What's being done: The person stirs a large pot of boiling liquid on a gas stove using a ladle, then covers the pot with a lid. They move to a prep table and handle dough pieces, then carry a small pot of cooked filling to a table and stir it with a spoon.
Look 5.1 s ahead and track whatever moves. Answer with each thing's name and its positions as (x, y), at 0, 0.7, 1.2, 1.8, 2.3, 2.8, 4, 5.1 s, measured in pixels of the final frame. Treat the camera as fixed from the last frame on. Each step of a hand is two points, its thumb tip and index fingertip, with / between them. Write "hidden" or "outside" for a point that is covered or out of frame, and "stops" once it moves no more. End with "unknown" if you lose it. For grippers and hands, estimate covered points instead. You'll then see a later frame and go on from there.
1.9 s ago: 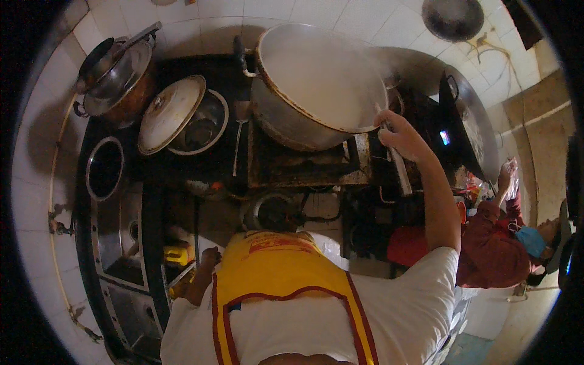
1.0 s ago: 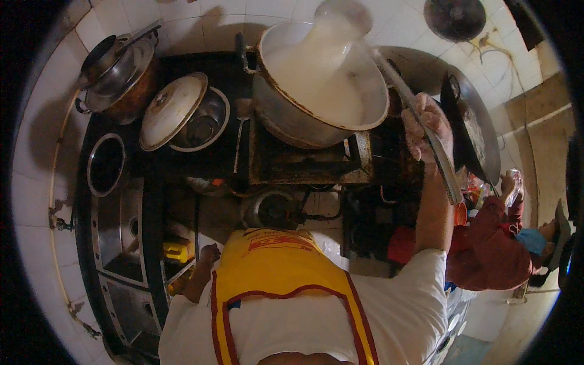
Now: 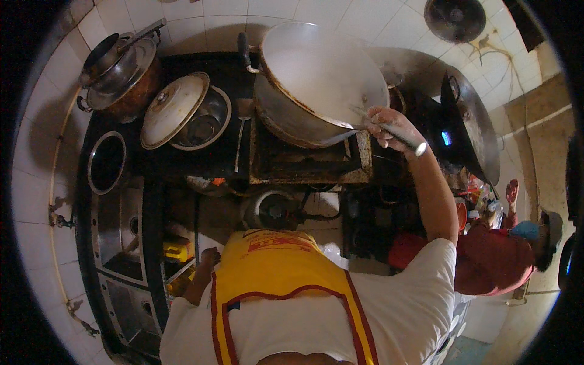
long-handled metal ladle: (360, 112) (408, 69) (391, 79) (351, 116) (397, 67) (429, 55) (359, 65) (216, 141)
right hand: (378, 117)/(368, 116) (433, 110)/(426, 105) (398, 125)/(393, 117) (384, 117)/(374, 116) (427, 102)/(419, 98) (437, 103)/(433, 94) (411, 154)/(403, 136) (215, 138)/(212, 139)

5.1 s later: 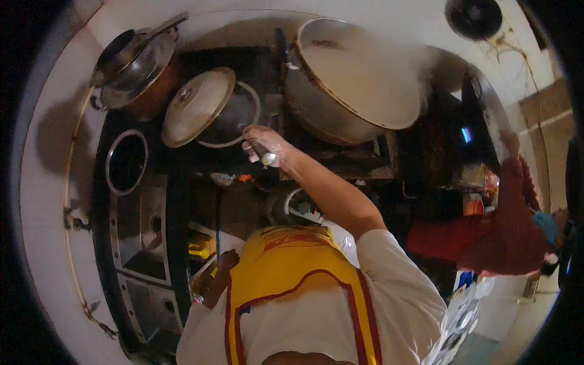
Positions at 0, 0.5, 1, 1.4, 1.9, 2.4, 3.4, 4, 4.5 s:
large domed metal pot lid: (198, 106) (198, 106) (198, 106) (198, 106) (199, 105) (196, 106) (193, 108) (191, 104) (177, 108)
left hand: (235, 250)/(236, 254) (229, 254)/(225, 256) (217, 238)/(216, 238) (167, 173)/(169, 171) (174, 104)/(169, 101) (182, 95)/(176, 95) (180, 94)/(174, 92) (177, 91)/(169, 93) (156, 96)/(151, 94)
right hand: (248, 135)/(244, 136) (241, 134)/(236, 136) (295, 167)/(276, 169) (363, 261)/(358, 259) (347, 266)/(345, 265) (346, 293)/(344, 292) (348, 298)/(346, 297) (352, 286)/(349, 287) (343, 265)/(340, 265)

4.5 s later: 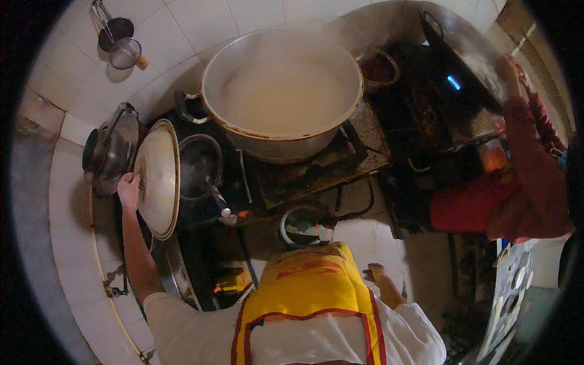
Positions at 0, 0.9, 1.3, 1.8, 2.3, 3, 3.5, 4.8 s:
large domed metal pot lid: (156, 179) (119, 193) (124, 139) (245, 67) (283, 80) stops
left hand: (136, 176)/(133, 174) (89, 198)/(85, 193) (77, 132)/(73, 123) (226, 16)/(213, 10) (279, 41)/(270, 29) (280, 44)/(270, 40) (243, 30)/(231, 13) (237, 253)/(241, 251)
right hand: (369, 264)/(367, 265) (371, 245)/(368, 247) (372, 247)/(370, 246) (372, 259)/(371, 258) (372, 264)/(370, 263) (371, 259)/(369, 258) (371, 253)/(369, 253) (362, 231)/(359, 232)

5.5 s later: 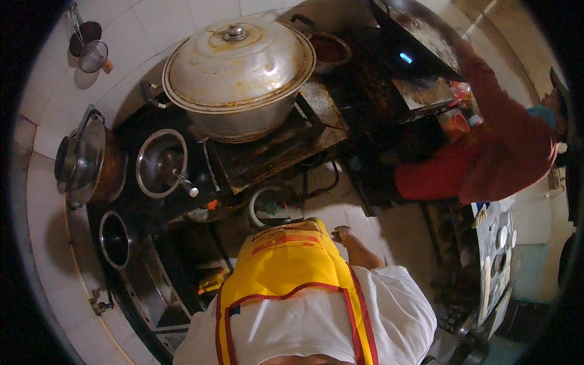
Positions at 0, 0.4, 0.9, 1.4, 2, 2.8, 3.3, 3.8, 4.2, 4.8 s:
left hand: (236, 263)/(236, 263) (233, 252)/(232, 251) (237, 263)/(234, 262) (237, 260)/(233, 259) (238, 262)/(236, 257) (236, 263)/(233, 260) (235, 266)/(233, 264) (231, 264)/(230, 264) (229, 252)/(229, 253) (264, 215)/(263, 219)
right hand: (336, 226)/(333, 227) (332, 213)/(330, 213) (332, 221)/(330, 222) (332, 217)/(328, 218) (331, 218)/(328, 218) (281, 155)/(276, 160) (279, 155)/(274, 160) (279, 156)/(278, 159) (282, 161)/(278, 164) (343, 290)/(345, 290)

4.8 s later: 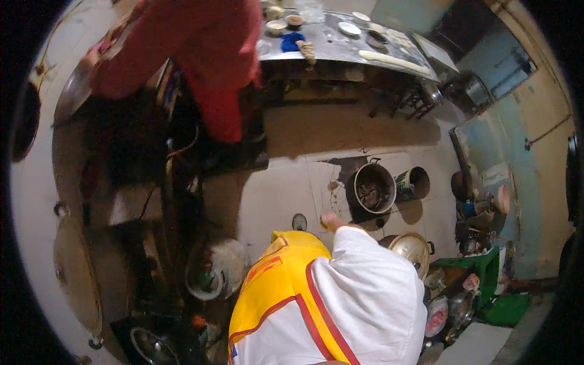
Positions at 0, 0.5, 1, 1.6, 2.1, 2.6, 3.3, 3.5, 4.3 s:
small round dough piece: hidden (404, 51) (404, 51) (404, 51) (404, 51) (404, 51) (404, 51) (404, 51) (415, 60)
left hand: (221, 280)/(225, 281) (251, 225)/(254, 229) (317, 121)/(316, 124) (399, 61)/(396, 62) (395, 57)/(389, 51) (393, 56)/(388, 50) (396, 56)/(388, 50) (394, 59)/(387, 52) (413, 65)/(413, 61)
right hand: (324, 224)/(325, 221) (346, 172)/(344, 174) (390, 190)/(391, 193) (422, 162)/(416, 163) (444, 96)/(443, 97) (415, 66)/(414, 65) stops

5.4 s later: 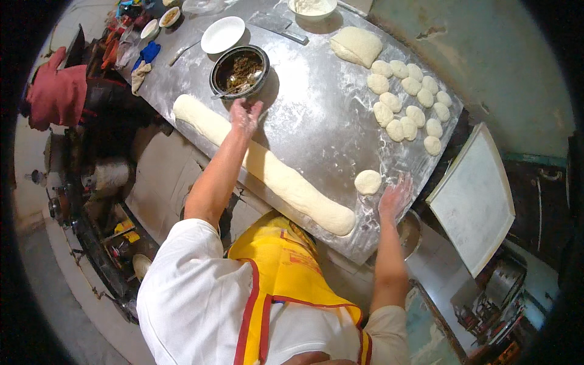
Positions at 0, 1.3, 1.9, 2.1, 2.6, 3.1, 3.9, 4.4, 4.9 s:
small black pot of filling: (240, 73) (360, 119) (490, 300) (495, 302) (501, 311) (495, 332) (477, 353) (477, 350) (480, 347)
metal spoon: (227, 92) hidden (500, 291) (502, 297) (505, 320) (496, 334) (467, 352) (470, 354) (478, 350)
left hand: (244, 99)/(251, 97) (324, 155)/(317, 143) (493, 293)/(496, 290) (498, 295)/(500, 291) (506, 303)/(507, 301) (501, 324)/(500, 324) (482, 348)/(481, 347) stops
right hand: (390, 186)/(402, 175) (396, 307)/(396, 303) (497, 319)/(501, 314) (503, 307)/(506, 303) (505, 316)/(507, 315) (495, 334)/(497, 333) (470, 360)/(468, 360) (469, 359)/(468, 359) (475, 352)/(474, 351)

